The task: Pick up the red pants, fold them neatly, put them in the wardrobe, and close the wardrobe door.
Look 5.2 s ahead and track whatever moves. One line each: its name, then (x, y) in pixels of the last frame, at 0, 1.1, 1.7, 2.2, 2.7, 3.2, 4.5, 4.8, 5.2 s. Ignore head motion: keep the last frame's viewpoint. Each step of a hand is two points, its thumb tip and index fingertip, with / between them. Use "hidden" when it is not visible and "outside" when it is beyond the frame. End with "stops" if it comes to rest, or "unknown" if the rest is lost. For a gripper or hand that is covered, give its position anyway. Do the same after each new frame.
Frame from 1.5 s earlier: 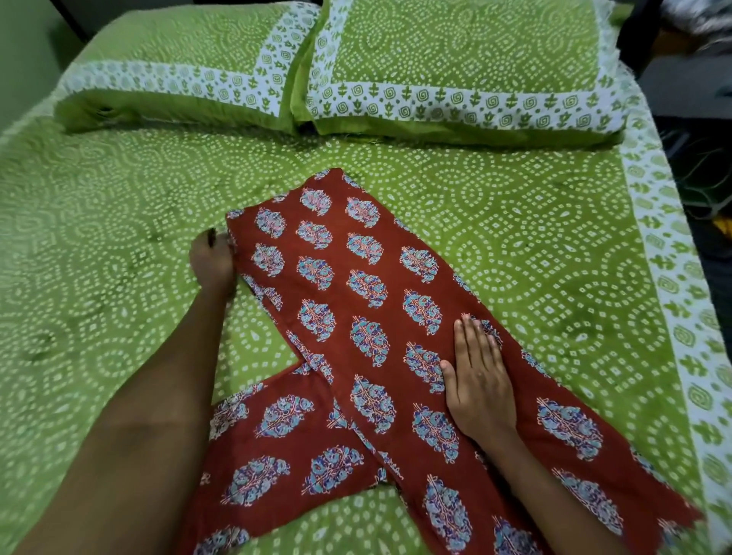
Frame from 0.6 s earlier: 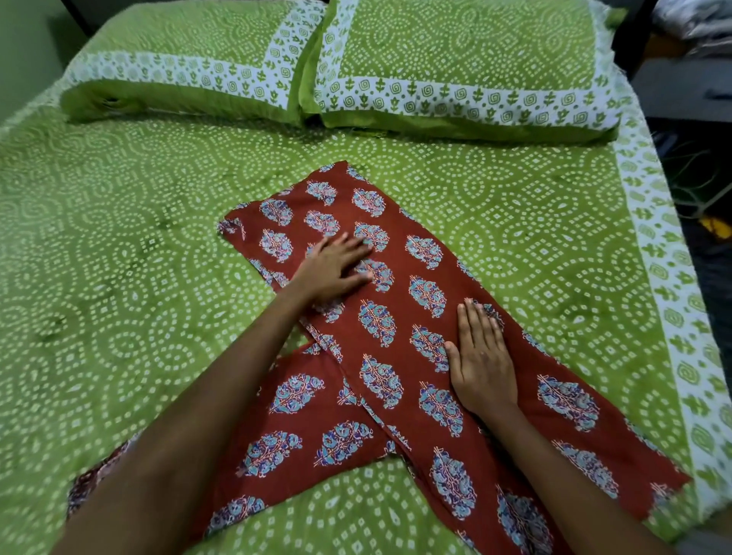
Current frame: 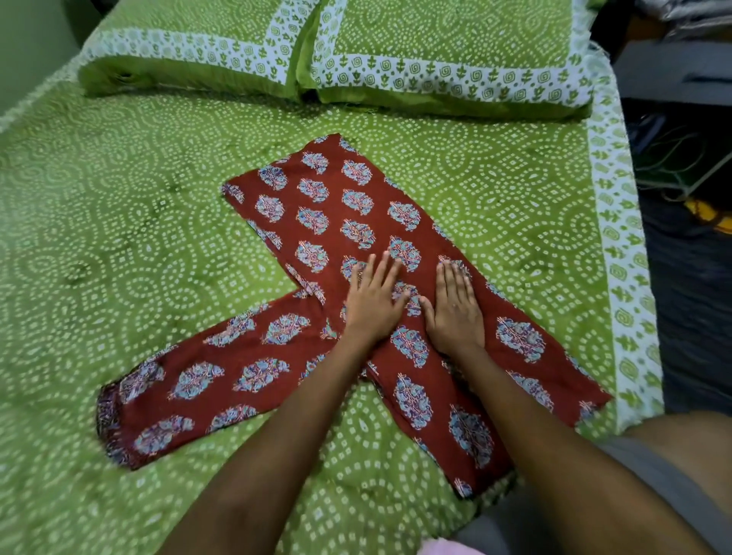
red patterned pants: (372, 298) (387, 316) (396, 321) (399, 301) (398, 295) (400, 297) (396, 298) (398, 292) (389, 290)
left hand: (408, 283)/(392, 253) (155, 397)/(143, 407) (395, 255)/(394, 254) (391, 322)/(364, 288) (349, 267)/(331, 274) (329, 285)/(325, 292) (420, 327)/(375, 286) (429, 315)/(386, 271) (420, 269)/(420, 264)
right hand: (424, 294)/(446, 264) (414, 383)/(427, 334) (428, 274)/(431, 260) (500, 266)/(492, 255) (528, 241)/(529, 252) (369, 361)/(372, 376) (493, 248)/(484, 241) (481, 264)/(495, 245) (459, 306)/(442, 269)

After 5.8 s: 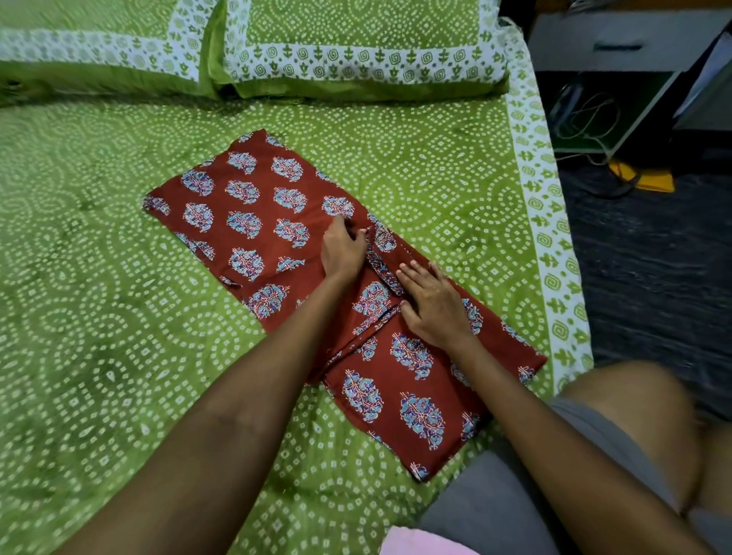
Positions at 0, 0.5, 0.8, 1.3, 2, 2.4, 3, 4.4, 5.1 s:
red patterned pants: (343, 292) (338, 295) (339, 294) (334, 298) (315, 283) (302, 256) (307, 297) (310, 336) (305, 332)
left hand: (363, 230)/(357, 235) (373, 263)/(369, 232) (326, 257)/(315, 228) (422, 466)/(410, 380) (336, 372)/(341, 356) (301, 335)/(273, 348) (287, 379)/(280, 369) (276, 402)/(261, 393) (326, 400)/(319, 354)
right hand: (401, 297)/(401, 271) (391, 293)/(403, 256) (396, 302)/(412, 262) (477, 321)/(481, 295) (439, 272)/(445, 274) (418, 244)/(424, 242) (405, 345)/(407, 339) (387, 372)/(387, 355) (341, 409)/(336, 358)

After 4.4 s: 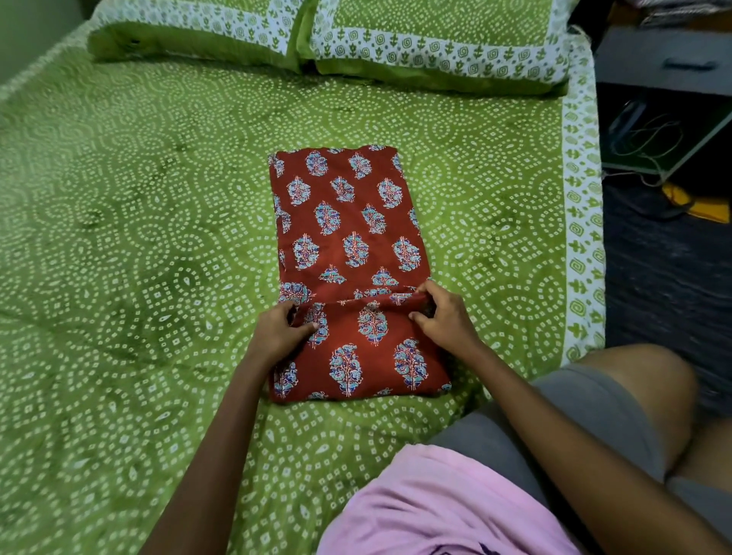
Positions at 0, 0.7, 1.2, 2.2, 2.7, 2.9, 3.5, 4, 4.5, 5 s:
red patterned pants: (352, 275) (350, 267) (352, 270) (345, 220) (341, 223) (342, 251) (348, 266) stops
left hand: (316, 323)/(304, 315) (359, 323)/(357, 290) (285, 314)/(313, 285) (296, 267)/(301, 274) (286, 259)/(285, 263) (288, 294)/(285, 297) (291, 295)/(287, 317) (291, 267)/(276, 277) (348, 292)/(348, 264) (315, 297)/(311, 266)
right hand: (412, 317)/(415, 302) (371, 334)/(370, 298) (436, 319)/(419, 290) (414, 243)/(414, 252) (416, 241)/(413, 240) (412, 282)/(409, 280) (419, 311)/(417, 309) (413, 268)/(419, 282) (356, 307)/(360, 277) (369, 306)/(397, 260)

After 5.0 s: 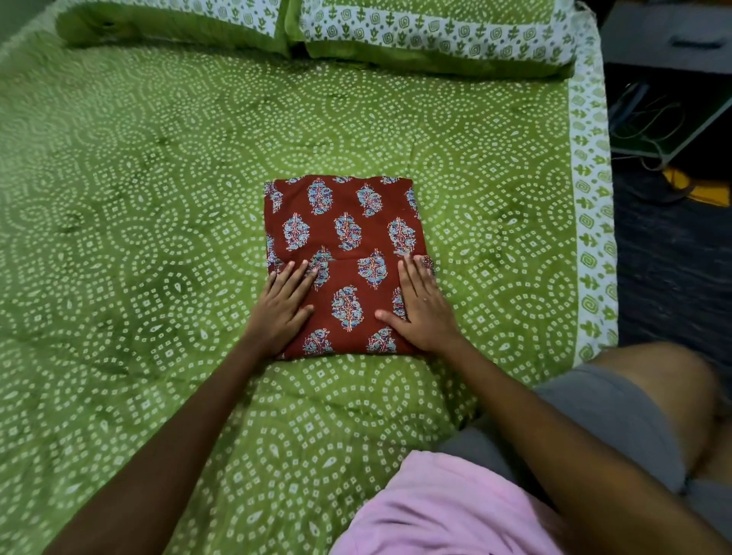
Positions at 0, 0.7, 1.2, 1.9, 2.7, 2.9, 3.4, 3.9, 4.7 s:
red patterned pants: (347, 267) (342, 254) (343, 214) (345, 216) (349, 220) (380, 232) (579, 231) outside hidden
left hand: (316, 301)/(311, 267) (279, 274)/(297, 272) (281, 209)/(283, 228) (344, 200)/(339, 177) (313, 204)/(303, 214) (341, 216)/(339, 217) (511, 201)/(508, 191) outside unknown
right hand: (374, 309)/(402, 259) (411, 272)/(406, 258) (400, 203)/(406, 201) (354, 209)/(361, 182) (381, 203)/(401, 207) (419, 234)/(420, 229) (631, 236)/(635, 228) outside unknown

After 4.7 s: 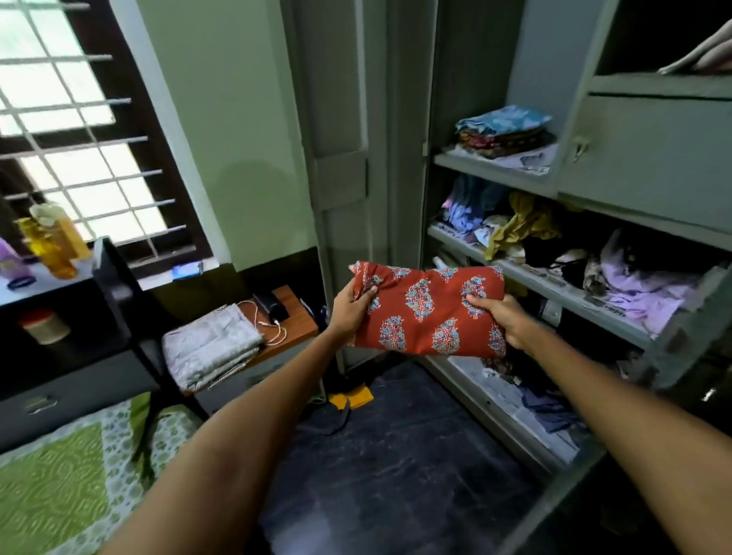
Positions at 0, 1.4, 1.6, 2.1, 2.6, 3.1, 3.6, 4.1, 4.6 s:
red patterned pants: (427, 310) (510, 105) (510, 104) (506, 123) (505, 124) (501, 132) (504, 125) (513, 117) (513, 117)
left hand: (376, 288)/(372, 280) (477, 105)/(456, 96) (482, 105)/(467, 93) (487, 112)/(470, 106) (513, 110)/(510, 102) (516, 124)/(502, 112) (512, 125)/(500, 111) (492, 135)/(491, 120) (475, 157)/(484, 139)
right hand: (463, 298)/(470, 297) (522, 86)/(536, 79) (522, 84)/(532, 79) (524, 106)/(528, 106) (508, 111)/(505, 110) (506, 111)/(517, 107) (507, 116)/(517, 109) (503, 128)/(507, 126) (498, 143)/(510, 144)

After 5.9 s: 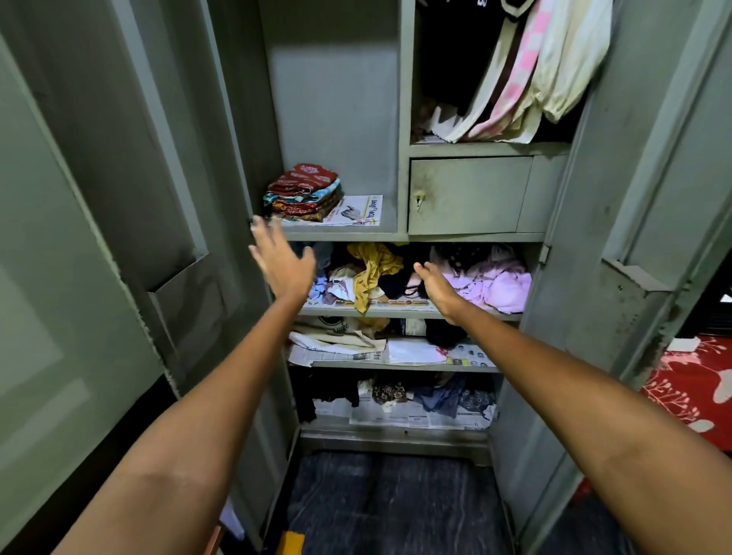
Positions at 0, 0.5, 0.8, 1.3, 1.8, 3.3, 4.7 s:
mirrored metal wardrobe door: (172, 252) (172, 252) (183, 246) (224, 237) (284, 227) (318, 194) (421, 233)
left hand: (308, 246)/(274, 216) (170, 277)/(80, 253) (154, 287)/(108, 270) (251, 260)/(237, 257) (377, 233)/(365, 221) (397, 189)/(389, 167) (649, 257)/(618, 221)
right hand: (417, 264)/(426, 263) (360, 274)/(364, 276) (257, 292)/(261, 279) (259, 303)/(251, 282) (375, 250)/(363, 256) (406, 211)/(406, 221) (564, 318)/(571, 284)

